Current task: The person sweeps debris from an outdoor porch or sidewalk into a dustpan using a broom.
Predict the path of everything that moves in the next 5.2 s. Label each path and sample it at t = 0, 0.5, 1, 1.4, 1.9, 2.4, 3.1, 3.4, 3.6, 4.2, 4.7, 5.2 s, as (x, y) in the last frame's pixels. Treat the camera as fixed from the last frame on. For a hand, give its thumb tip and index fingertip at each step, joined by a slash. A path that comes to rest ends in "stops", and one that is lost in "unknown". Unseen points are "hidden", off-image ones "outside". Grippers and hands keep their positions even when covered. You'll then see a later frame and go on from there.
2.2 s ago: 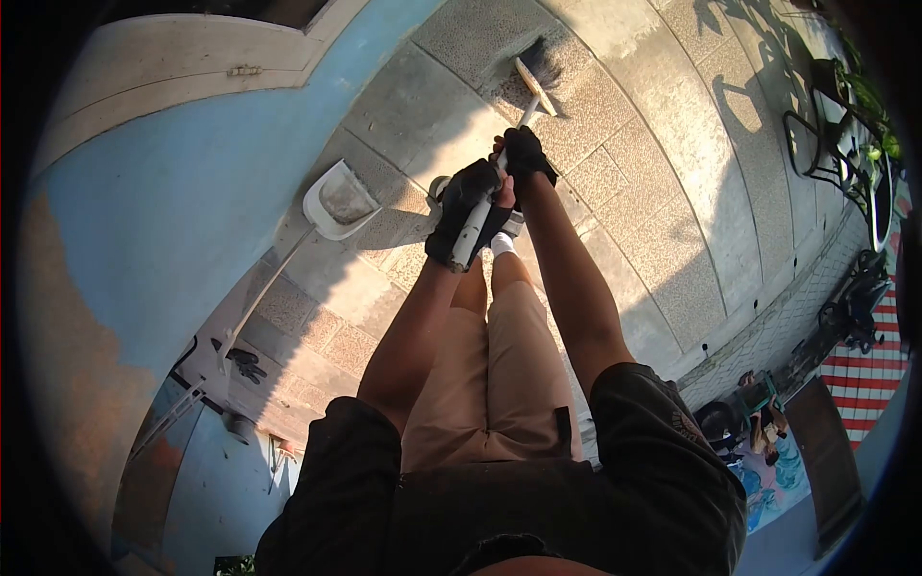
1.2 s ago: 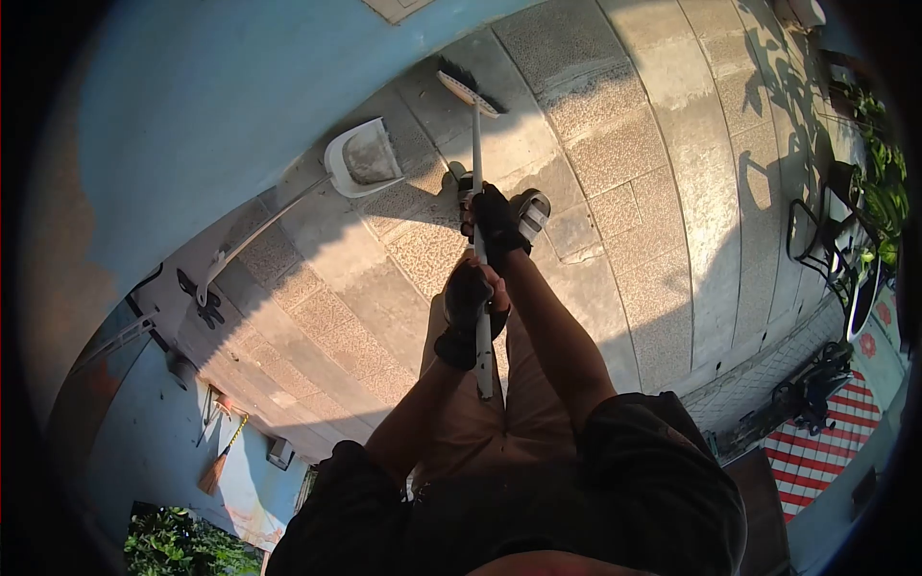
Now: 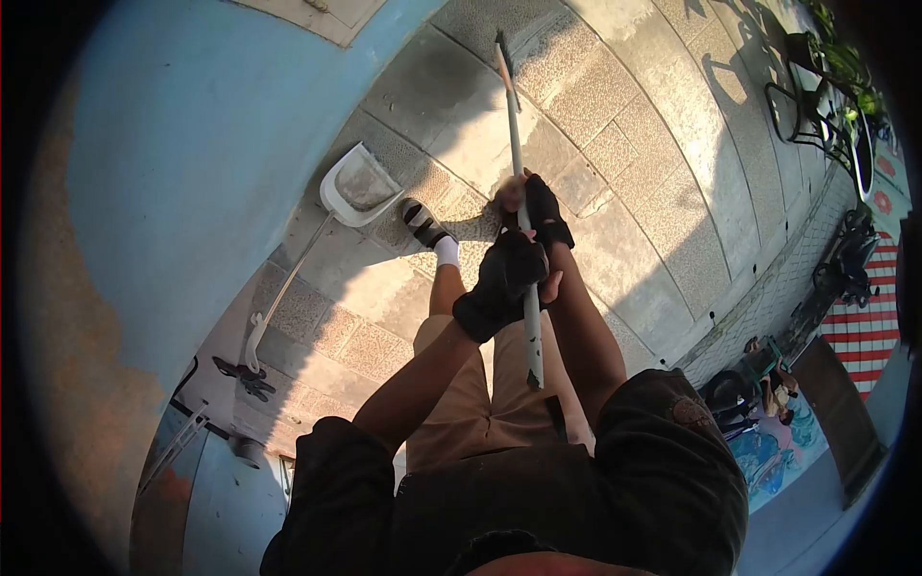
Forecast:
long-handled broom with dark bristles: (516, 151) (511, 125) (487, 130) (462, 93) (529, 155) (516, 96) (495, 140) (470, 131) (453, 153) (478, 181) (448, 234) (473, 220)
white long-handled dustpan: (357, 189) (357, 189) (357, 189) (357, 189) (357, 189) (357, 189) (345, 193) (369, 165) (376, 162) (374, 163) (378, 167) (368, 186)
left hand: (552, 268)/(542, 272) (471, 138)/(480, 153) (509, 190)/(502, 201) (468, 134)/(469, 141) (518, 254)/(497, 215) (298, 279)/(285, 292) (302, 240)/(299, 244) (321, 208)/(318, 211) (341, 194)/(334, 195) (339, 204)/(338, 205) (350, 203)/(345, 199) (366, 228)/(359, 220)
right hand: (522, 172)/(519, 176) (470, 142)/(469, 148) (484, 149)/(488, 159) (448, 118)/(447, 122) (531, 198)/(528, 206) (494, 145)/(505, 138) (508, 200)/(510, 185) (478, 188)/(485, 180) (471, 213)/(476, 203) (525, 268)/(522, 245) (519, 311)/(511, 293) (508, 286)/(506, 273)

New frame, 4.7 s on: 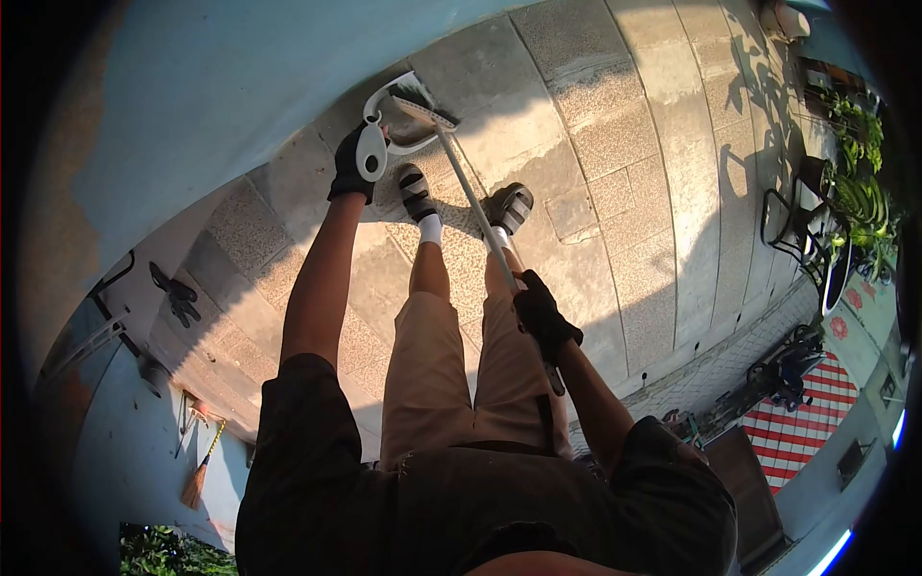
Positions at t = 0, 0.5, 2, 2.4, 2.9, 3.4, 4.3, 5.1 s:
long-handled broom with dark bristles: (473, 199) (501, 195) (428, 240) (447, 221) (427, 237) (414, 205) (345, 249) (354, 266)
white long-handled dustpan: (402, 121) (387, 136) (373, 185) (370, 189) (368, 196) (370, 209) (368, 301) (348, 281)
left hand: (385, 133)/(379, 128) (391, 163)/(385, 153) (346, 223)/(349, 221) (349, 233)/(349, 229) (339, 250)/(342, 249) (339, 268)/(342, 268) (343, 390)/(342, 388) (337, 384)/(338, 379)
right hand: (517, 297)/(512, 277) (511, 269)/(511, 258) (477, 302)/(471, 285) (491, 294)/(486, 273) (488, 311)/(484, 292) (462, 245)/(459, 234) (391, 274)/(388, 263) (408, 288)/(404, 276)

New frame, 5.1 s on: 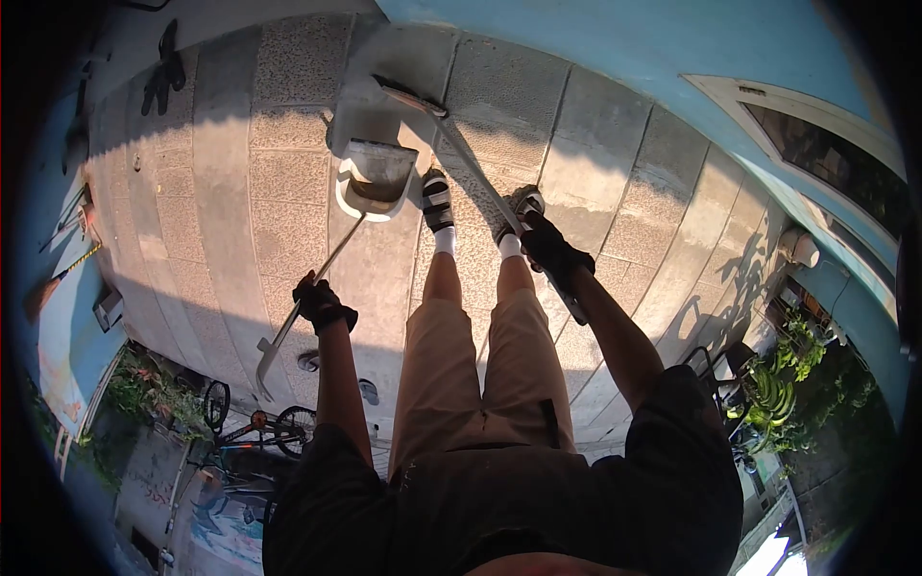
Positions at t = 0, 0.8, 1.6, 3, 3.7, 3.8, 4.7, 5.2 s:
long-handled broom with dark bristles: (478, 173) (453, 131) (479, 130) (494, 171) (464, 146) (465, 156) (473, 168) (463, 176)
left hand: (304, 278)/(309, 273) (303, 282)/(308, 277) (304, 273)/(309, 267) (311, 254)/(317, 247) (304, 271)/(308, 263) (302, 274)/(307, 265) (308, 272)/(312, 266) (304, 267)/(308, 261)
right hand: (523, 232)/(517, 219) (499, 157)/(500, 162) (516, 164)/(520, 172) (515, 210)/(513, 215) (476, 199)/(475, 201) (473, 213)/(471, 210) (485, 201)/(482, 207) (474, 225)/(475, 226)

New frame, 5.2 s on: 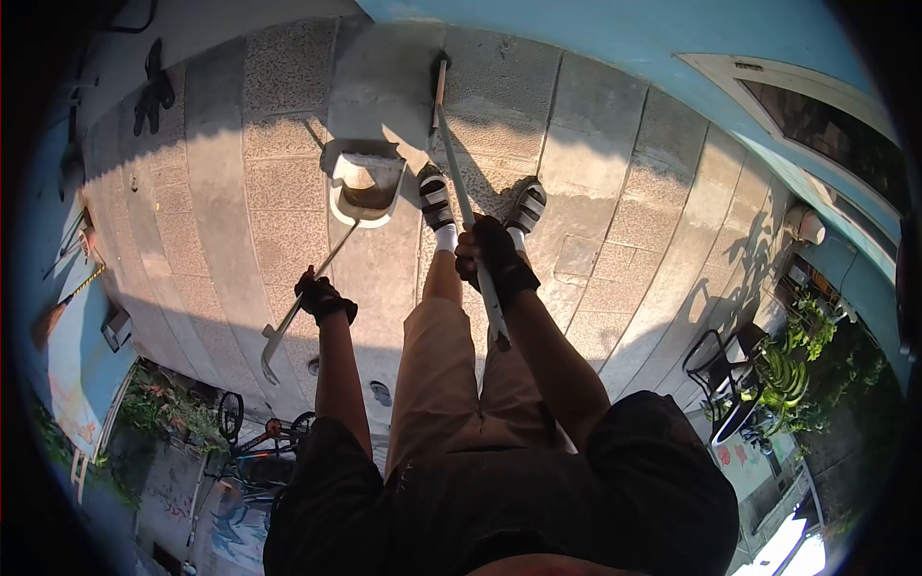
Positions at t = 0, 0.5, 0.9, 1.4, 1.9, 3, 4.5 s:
long-handled broom with dark bristles: (455, 173) (453, 179) (431, 143) (457, 139) (441, 149) (412, 156) (546, 155)
white long-handled dustpan: (364, 193) (368, 193) (366, 193) (367, 195) (368, 193) (367, 198) (416, 165)
left hand: (304, 275)/(308, 269) (305, 275)/(309, 267) (304, 277)/(308, 269) (301, 280)/(310, 268) (303, 275)/(307, 265) (309, 278)/(311, 272) (349, 244)/(351, 237)
right hand: (469, 223)/(471, 223) (464, 247)/(461, 235) (441, 203)/(440, 196) (460, 183)/(460, 180) (457, 191)/(458, 194) (444, 200)/(444, 201) (597, 227)/(600, 231)

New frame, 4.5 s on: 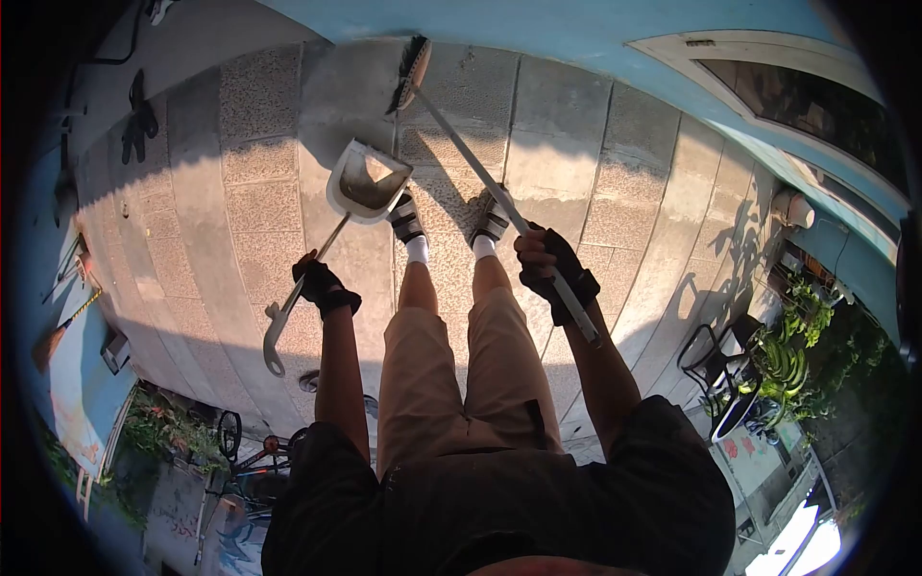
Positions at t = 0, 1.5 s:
long-handled broom with dark bristles: (473, 161) (543, 145)
white long-handled dustpan: (367, 183) (446, 124)
left hand: (310, 262)/(311, 255) (398, 139)/(398, 145)
right hand: (532, 228)/(535, 233) (564, 189)/(560, 174)

